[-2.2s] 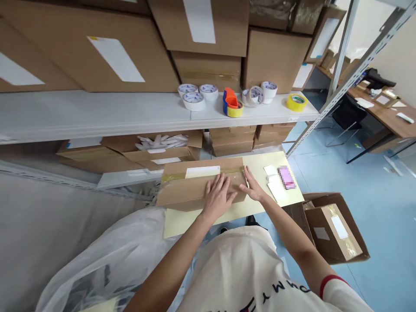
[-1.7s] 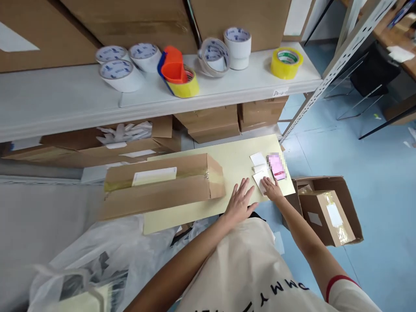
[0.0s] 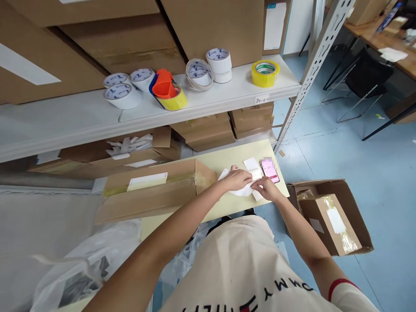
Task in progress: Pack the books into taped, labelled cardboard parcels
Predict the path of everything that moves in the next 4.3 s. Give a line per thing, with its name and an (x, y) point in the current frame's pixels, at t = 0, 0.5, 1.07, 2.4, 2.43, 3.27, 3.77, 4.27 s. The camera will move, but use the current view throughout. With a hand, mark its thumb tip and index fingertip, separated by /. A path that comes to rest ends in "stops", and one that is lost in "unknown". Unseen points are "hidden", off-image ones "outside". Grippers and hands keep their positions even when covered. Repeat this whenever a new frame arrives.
white adhesive label: (235, 182) (234, 174) (229, 177) (55, 246) (52, 248) (76, 249) (108, 199) (132, 212)
white label backing paper: hidden hidden hidden hidden hidden (90, 223) (32, 244) hidden
left hand: (250, 179)/(248, 186) (236, 164)/(237, 169) (219, 187)/(220, 183) (91, 253)/(115, 247) (91, 252)/(115, 248) (89, 246)/(99, 250) outside unknown
right hand: (251, 186)/(252, 191) (263, 193)/(259, 192) (238, 179)/(249, 168) (110, 251)/(107, 247) (108, 252)/(106, 247) (123, 226)/(142, 224) (143, 195)/(160, 196) (151, 220)/(163, 221)

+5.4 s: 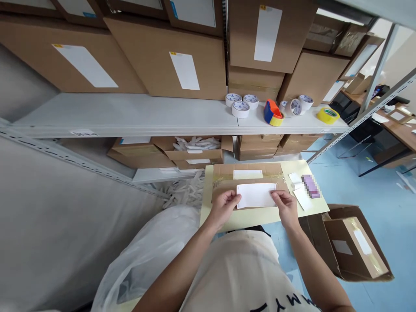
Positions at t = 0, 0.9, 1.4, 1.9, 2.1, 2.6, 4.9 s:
taped cardboard parcel: (250, 182) (250, 182) (250, 182) (250, 182) (250, 182) (250, 182) outside
white adhesive label: (256, 195) (250, 175) (250, 178) (251, 179) (251, 180) (251, 180) outside
left hand: (244, 194)/(238, 201) (236, 176)/(233, 172) (234, 179)/(231, 178) (254, 190)/(255, 174) (249, 202)/(251, 178) (246, 186)/(246, 174) outside
right hand: (271, 194)/(269, 194) (261, 174)/(259, 176) (262, 172)/(262, 183) (252, 190)/(251, 174) (259, 201)/(257, 180) (254, 190)/(253, 176) unknown

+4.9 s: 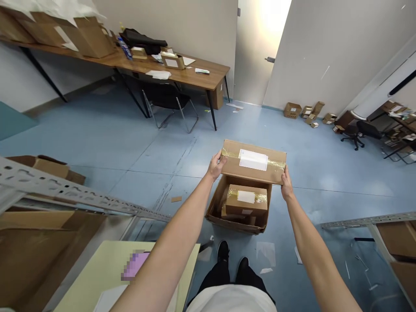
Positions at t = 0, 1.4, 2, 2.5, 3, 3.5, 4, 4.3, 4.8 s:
taped cardboard parcel: (254, 162) (240, 228) stops

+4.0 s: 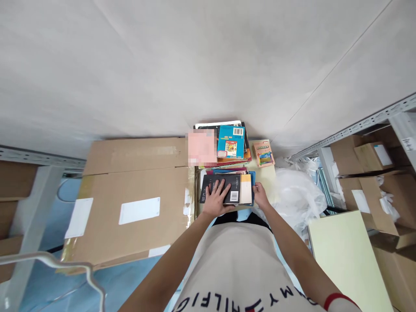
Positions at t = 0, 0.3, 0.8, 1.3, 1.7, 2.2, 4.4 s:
blue book with banana cover: (251, 188) (257, 186) (283, 177) (267, 210) (311, 195) (363, 247) outside
left hand: (232, 206)/(230, 184) (233, 199)/(227, 181) (247, 200)/(238, 182) (236, 179)/(251, 187) (294, 222)/(291, 207) (351, 253)/(343, 240) unknown
right hand: (252, 184)/(252, 186) (264, 182)/(264, 182) (308, 192)/(307, 188) (312, 238)/(308, 233) (360, 238)/(348, 210) (394, 291)/(400, 276) outside

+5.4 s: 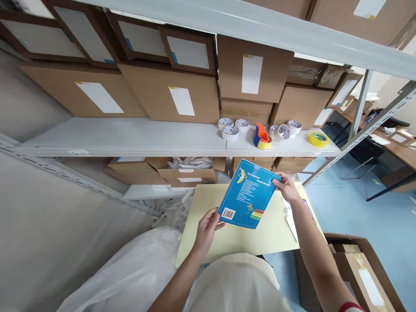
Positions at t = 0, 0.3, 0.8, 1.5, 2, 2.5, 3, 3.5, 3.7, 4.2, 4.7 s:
blue book with banana cover: (249, 194) (252, 198) (251, 209) (259, 211) (267, 207) (260, 211) (237, 217) (215, 219) (215, 219) (213, 208) (212, 206)
left hand: (221, 213)/(222, 211) (224, 220)/(226, 220) (223, 236)/(225, 230) (226, 218)/(232, 214) (254, 211)/(251, 210) (248, 213)/(244, 211) (222, 225)/(218, 219) (204, 227)/(201, 221) (204, 234)/(199, 226) (201, 228)/(198, 217) (201, 226)/(197, 214)
right hand: (271, 179)/(272, 177) (271, 176)/(271, 173) (272, 183)/(270, 177) (276, 185)/(275, 182) (288, 189)/(282, 182) (282, 217)/(273, 206) (251, 218)/(248, 212) (225, 223)/(225, 220) (226, 226)/(229, 219) (223, 220)/(227, 211) (222, 221)/(224, 209)

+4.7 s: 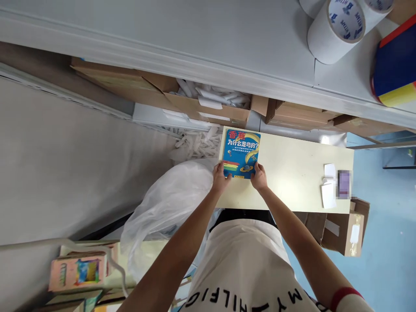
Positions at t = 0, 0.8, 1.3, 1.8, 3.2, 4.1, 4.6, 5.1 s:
orange and blue tape dispenser: (396, 68) (396, 68) (396, 68) (399, 73) (309, 175) (312, 183) stops
translucent white plastic wrap: (168, 211) (168, 211) (168, 211) (168, 211) (168, 211) (168, 211) (173, 224) (172, 222)
left hand: (229, 174)/(224, 160) (244, 165)/(241, 156) (373, 90)/(366, 73) (403, 89)/(394, 66) (310, 184)/(304, 180) (194, 242)/(192, 239) (170, 243)/(168, 237) (148, 231)/(143, 222)
right hand: (251, 173)/(252, 160) (273, 169)/(275, 158) unknown

